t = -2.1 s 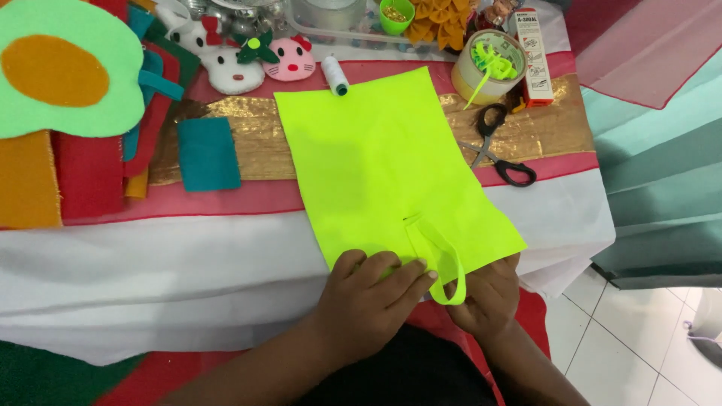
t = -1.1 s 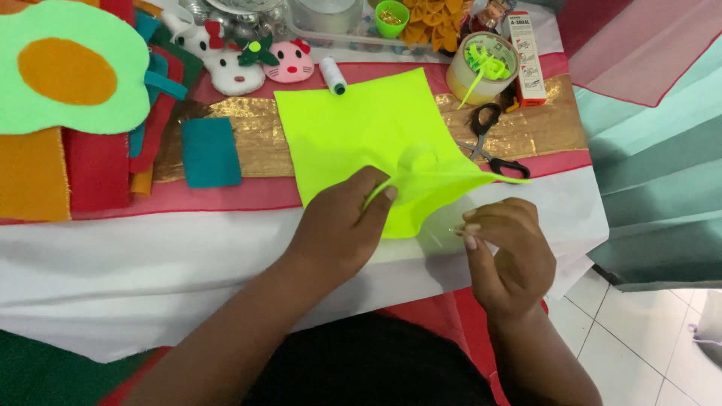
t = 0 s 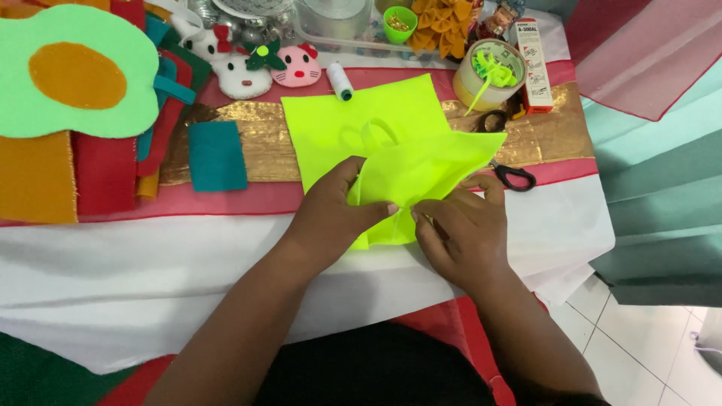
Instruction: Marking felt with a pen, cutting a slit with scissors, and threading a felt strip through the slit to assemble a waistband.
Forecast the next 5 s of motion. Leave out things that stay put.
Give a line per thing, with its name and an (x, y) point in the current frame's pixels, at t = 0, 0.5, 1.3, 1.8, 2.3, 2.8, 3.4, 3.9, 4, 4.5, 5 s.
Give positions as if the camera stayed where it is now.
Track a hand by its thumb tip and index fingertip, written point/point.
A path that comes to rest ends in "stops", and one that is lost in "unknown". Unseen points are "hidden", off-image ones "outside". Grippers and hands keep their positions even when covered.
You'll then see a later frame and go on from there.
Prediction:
neon yellow-green felt sheet with loop handle: (390, 165) (388, 165) (387, 165) (380, 161) (380, 160) (380, 157) (380, 150) (386, 163) stops
sewing needle with white thread: (410, 210) (410, 208) (407, 204) (400, 205) (403, 208) (402, 210) (409, 206) (399, 209) (398, 207) (394, 208) (390, 265)
left hand: (365, 183)/(370, 166) (374, 189)/(374, 161) (386, 204)/(382, 159) (384, 207)/(381, 158) (386, 205)/(386, 160) (389, 203)/(389, 165) (401, 203)/(404, 164) (393, 201)/(380, 156) (391, 201)/(378, 157) (384, 202)/(372, 164) (385, 197)/(373, 157)
right hand: (421, 210)/(418, 210) (421, 208)/(419, 207) (419, 199)/(416, 197) (417, 197)/(407, 202) (408, 200)/(403, 206) (409, 205)/(403, 201) (424, 205)/(414, 198) (409, 211)/(406, 206) (409, 215)/(404, 208) (400, 213)/(402, 209) (394, 265)/(393, 266)

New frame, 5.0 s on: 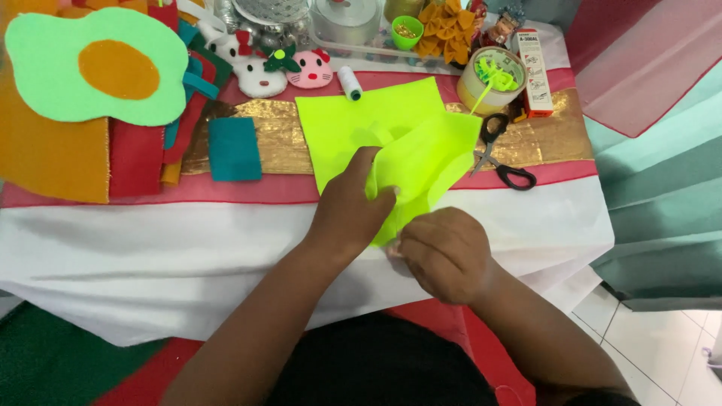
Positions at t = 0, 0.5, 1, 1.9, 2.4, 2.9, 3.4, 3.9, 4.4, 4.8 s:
sewing needle with white thread: (395, 247) (390, 386) (403, 294) (419, 182) (419, 188) (406, 192) (409, 189) (404, 189) stops
left hand: (391, 187)/(381, 150) (388, 179)/(380, 151) (388, 179)/(378, 147) (383, 174)/(375, 140) (387, 175)/(371, 143) (385, 175)/(374, 143) (386, 175)/(374, 143) (381, 180)/(369, 148) stops
right hand: (399, 247)/(398, 248) (426, 388)/(428, 391) unknown

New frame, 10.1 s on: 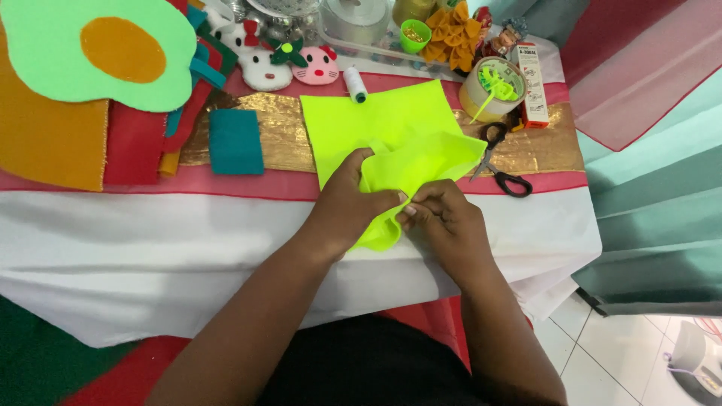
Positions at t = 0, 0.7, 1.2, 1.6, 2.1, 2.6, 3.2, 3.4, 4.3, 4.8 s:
sewing needle with white thread: (407, 200) (403, 186) (405, 184) (421, 181) (707, 381) (539, 255) (444, 185) (409, 197) stops
left hand: (384, 184)/(357, 145) (390, 185)/(365, 147) (391, 187)/(378, 165) (397, 193)/(380, 160) (398, 191)/(372, 151) (392, 182)/(362, 146) (386, 184)/(364, 147) (385, 185)/(367, 148) (394, 186)/(368, 148) (393, 190)/(372, 152)
right hand: (409, 206)/(412, 201) (481, 231)/(486, 207) (405, 188)/(413, 173) (427, 178)/(427, 177) (710, 393)/(689, 398) outside (461, 189)/(456, 184) (419, 205)/(417, 198) (416, 201)/(410, 199) (413, 203)/(414, 202)

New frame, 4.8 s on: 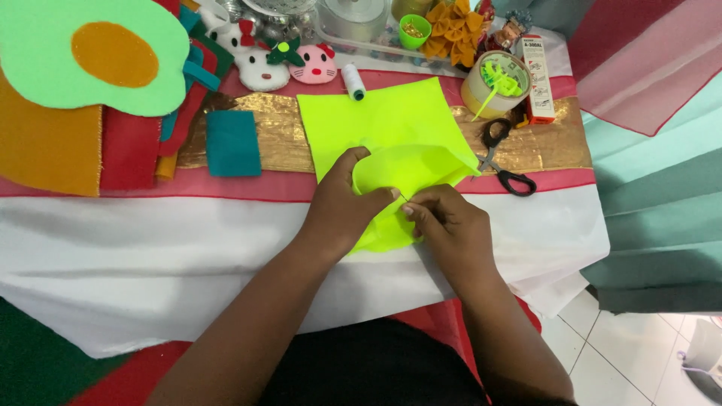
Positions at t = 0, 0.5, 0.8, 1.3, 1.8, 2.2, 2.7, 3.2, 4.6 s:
sewing needle with white thread: (404, 198) (402, 196) (405, 198) (404, 197) (404, 198) (403, 199) (405, 199) (403, 197) (396, 179)
right hand: (411, 204)/(411, 202) (416, 212)/(415, 196) (420, 209)/(412, 200) (423, 207)/(411, 200) (419, 208)/(410, 202) (414, 207)/(404, 207) (415, 206)/(408, 207) (412, 207)/(411, 202) (400, 168)/(390, 154)

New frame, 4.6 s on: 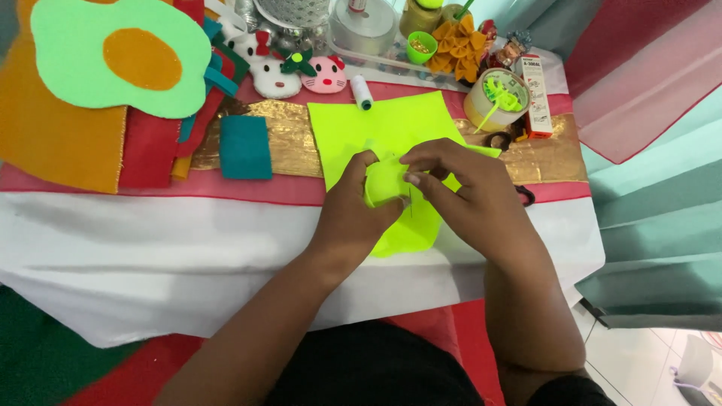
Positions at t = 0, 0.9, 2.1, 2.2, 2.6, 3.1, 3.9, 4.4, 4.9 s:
sewing needle with white thread: (408, 187) (427, 195) (675, 171) (660, 181) (553, 184) hidden hidden hidden hidden
black-handled scissors: (508, 177) (508, 177) (508, 177) (508, 177) (508, 177) (524, 180) (453, 236) (446, 227) (441, 225)
left hand: (406, 200)/(380, 159) (401, 198)/(381, 158) (399, 195)/(372, 155) (397, 194)/(370, 155) (394, 190)/(365, 152) (397, 192)/(370, 154) (387, 191)/(365, 151) stops
right hand: (413, 177)/(403, 163) (442, 183)/(438, 185) (690, 167)/(684, 174) (663, 176)/(660, 182) (555, 188)/(550, 197) (524, 196)/(506, 161) (440, 267)/(439, 221) (437, 258)/(435, 216) (435, 254)/(432, 214)

